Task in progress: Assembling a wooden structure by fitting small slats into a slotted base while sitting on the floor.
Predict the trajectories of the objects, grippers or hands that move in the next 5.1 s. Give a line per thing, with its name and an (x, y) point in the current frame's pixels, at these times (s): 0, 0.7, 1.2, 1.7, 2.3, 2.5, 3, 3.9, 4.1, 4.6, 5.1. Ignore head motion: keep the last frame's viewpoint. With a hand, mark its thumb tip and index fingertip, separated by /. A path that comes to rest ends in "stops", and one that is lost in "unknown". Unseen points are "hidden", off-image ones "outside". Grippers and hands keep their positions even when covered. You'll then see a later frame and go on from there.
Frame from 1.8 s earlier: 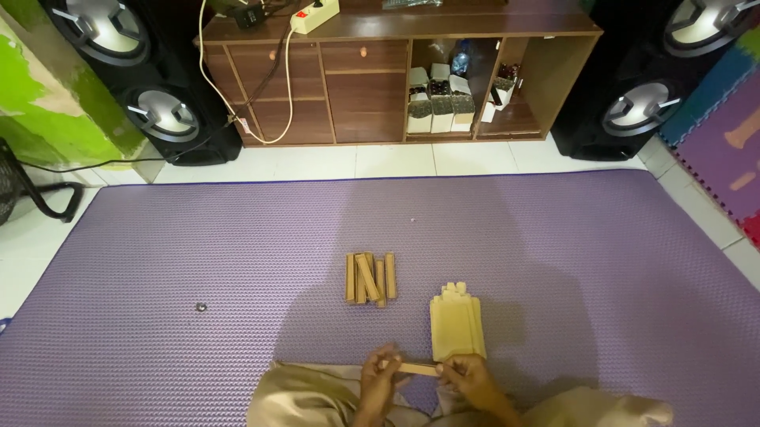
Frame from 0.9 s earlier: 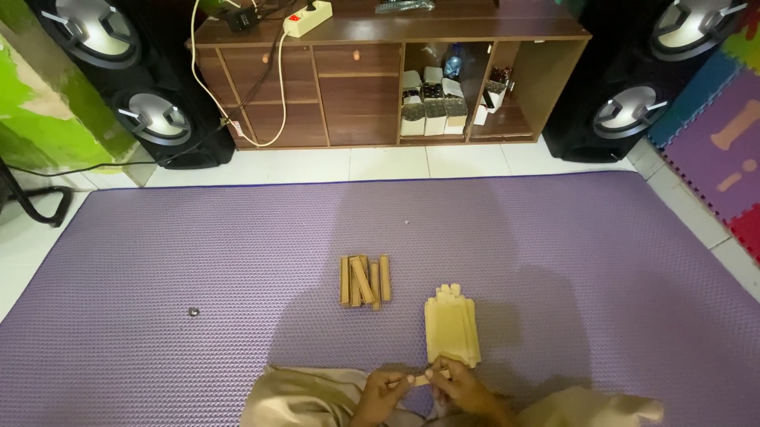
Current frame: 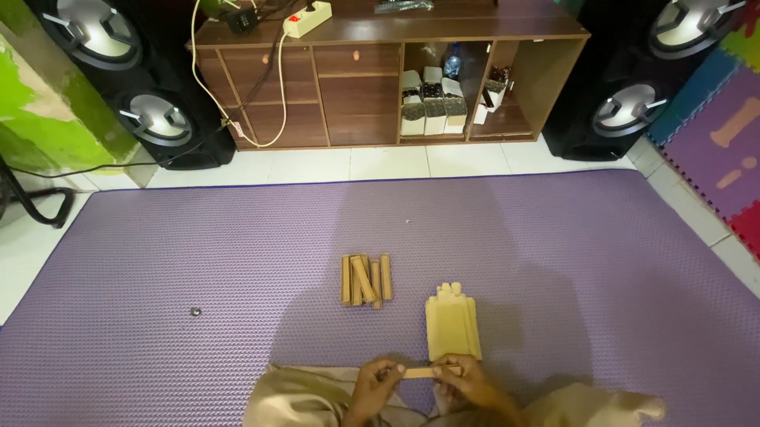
folded brown cardboard box: (420, 372) (422, 358) (416, 352) (410, 355) (406, 366) (405, 365) (404, 358) (430, 399) (436, 401) (429, 412) outside
left hand: (403, 366)/(403, 378) (394, 358)/(392, 372) (389, 353)/(383, 353) (391, 355)/(377, 355) (399, 361)/(387, 353) (397, 360)/(383, 349) (375, 352)/(369, 356) (401, 370)/(399, 362) (423, 396)/(413, 367) (415, 390)/(404, 368) (399, 380)/(406, 374)
right hand: (432, 371)/(431, 376) (447, 353)/(446, 343) (450, 348)/(448, 351) (438, 357)/(446, 350) (429, 369)/(431, 351) (427, 371)/(429, 355) (450, 366)/(454, 335) (439, 425)/(434, 401) (442, 425)/(431, 411) outside outside

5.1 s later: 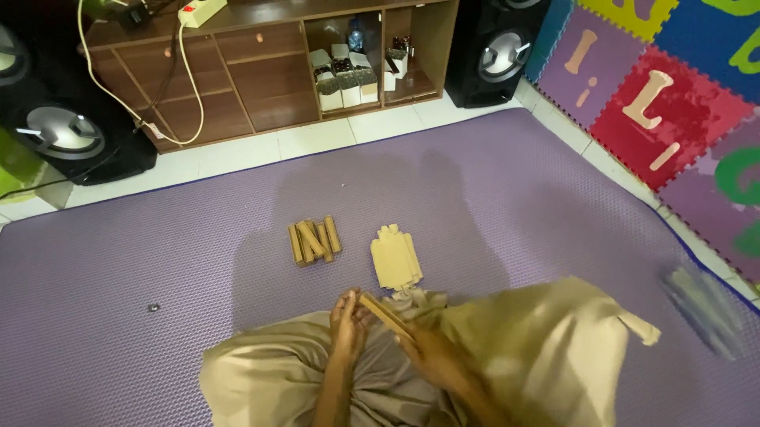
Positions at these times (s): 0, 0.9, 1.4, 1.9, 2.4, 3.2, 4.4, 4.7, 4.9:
folded brown cardboard box: (387, 317) (422, 332) (409, 318) (369, 289) (361, 249) (332, 230) stops
left hand: (353, 293)/(358, 290) (423, 342)/(406, 334) (408, 364)/(373, 368) unknown
right hand: (397, 336)/(398, 340) (434, 362)/(432, 345) (423, 348)/(419, 347) (398, 312)/(385, 304) (366, 277)/(366, 272) (339, 249)/(339, 250) (394, 255)/(408, 248) (394, 262)/(417, 259) (400, 263)/(414, 267)

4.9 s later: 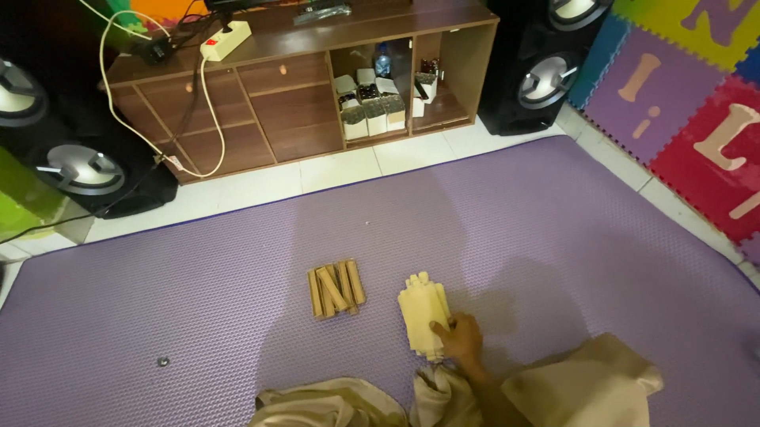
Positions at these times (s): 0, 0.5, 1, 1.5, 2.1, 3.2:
flat yellowish cardboard blank: (424, 313) (427, 311) (438, 313) (412, 359) (400, 362) (401, 369)
right hand: (432, 323)/(447, 327) (444, 315)/(452, 331) (457, 315)/(454, 313) (430, 362)/(432, 361) (419, 374)/(410, 359) (415, 380)/(407, 366)

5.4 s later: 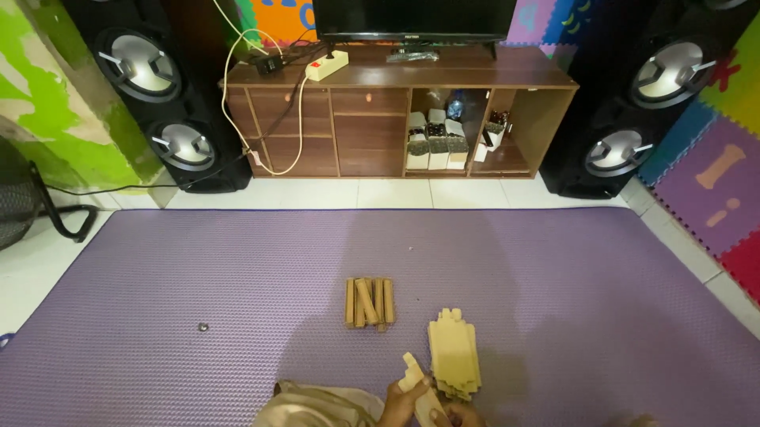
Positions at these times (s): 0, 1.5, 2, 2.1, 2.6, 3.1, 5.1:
left hand: (429, 377)/(430, 381) (409, 369)/(394, 376) (430, 383)/(425, 386) (431, 384)/(427, 385) (440, 396)/(439, 388) (419, 375)/(420, 378) (420, 370)/(420, 376)
right hand: (433, 412)/(438, 423) (429, 420)/outside (434, 421)/(413, 414) (434, 424)/(413, 420) (433, 413)/(435, 426) (422, 421)/outside unknown

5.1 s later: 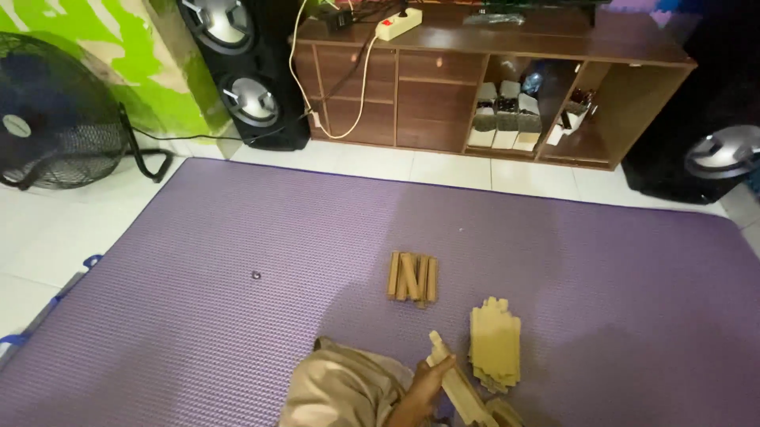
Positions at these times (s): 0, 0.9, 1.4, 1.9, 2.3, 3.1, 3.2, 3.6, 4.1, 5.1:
flat yellowish cardboard blank: (460, 385) (467, 371) (475, 374) (482, 386) (461, 381) (463, 387) (462, 388) (456, 386) (461, 382) (454, 386)
left hand: (455, 357)/(454, 362) (453, 358)/(451, 354) (462, 362)/(458, 361) (486, 395)/(488, 388) (467, 382)/(466, 385) (461, 380)/(463, 383) (468, 380)/(467, 385) (458, 377)/(458, 385) (472, 389)/(468, 379) (464, 381)/(454, 387)

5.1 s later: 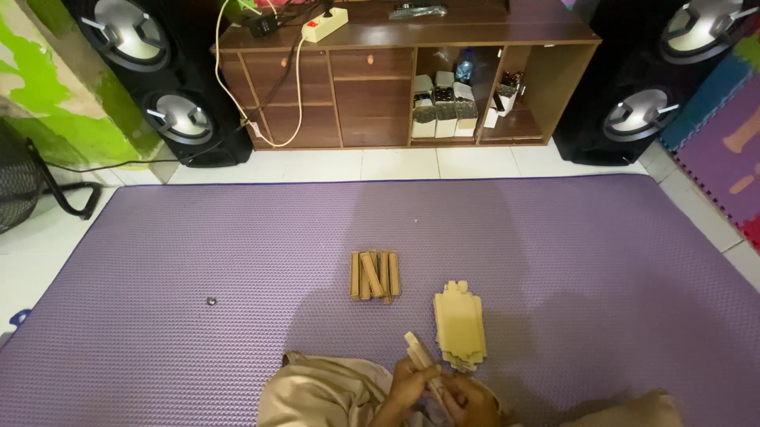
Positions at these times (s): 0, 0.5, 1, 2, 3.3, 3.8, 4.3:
flat yellowish cardboard blank: (430, 374) (427, 367) (429, 375) (438, 368) (437, 397) (442, 391) (437, 391)
left hand: (439, 366)/(430, 375) (417, 354)/(426, 362) (418, 348)/(431, 361) (434, 351)/(436, 358) (444, 368)/(447, 366) (441, 360)/(429, 374) (442, 360)/(430, 375)
right hand: (445, 392)/(442, 381) (447, 386)/(439, 383) (451, 394)/(435, 387) (450, 384)/(457, 401) (446, 387)/(443, 394) (443, 389)/(455, 403) (442, 392)/(449, 407)

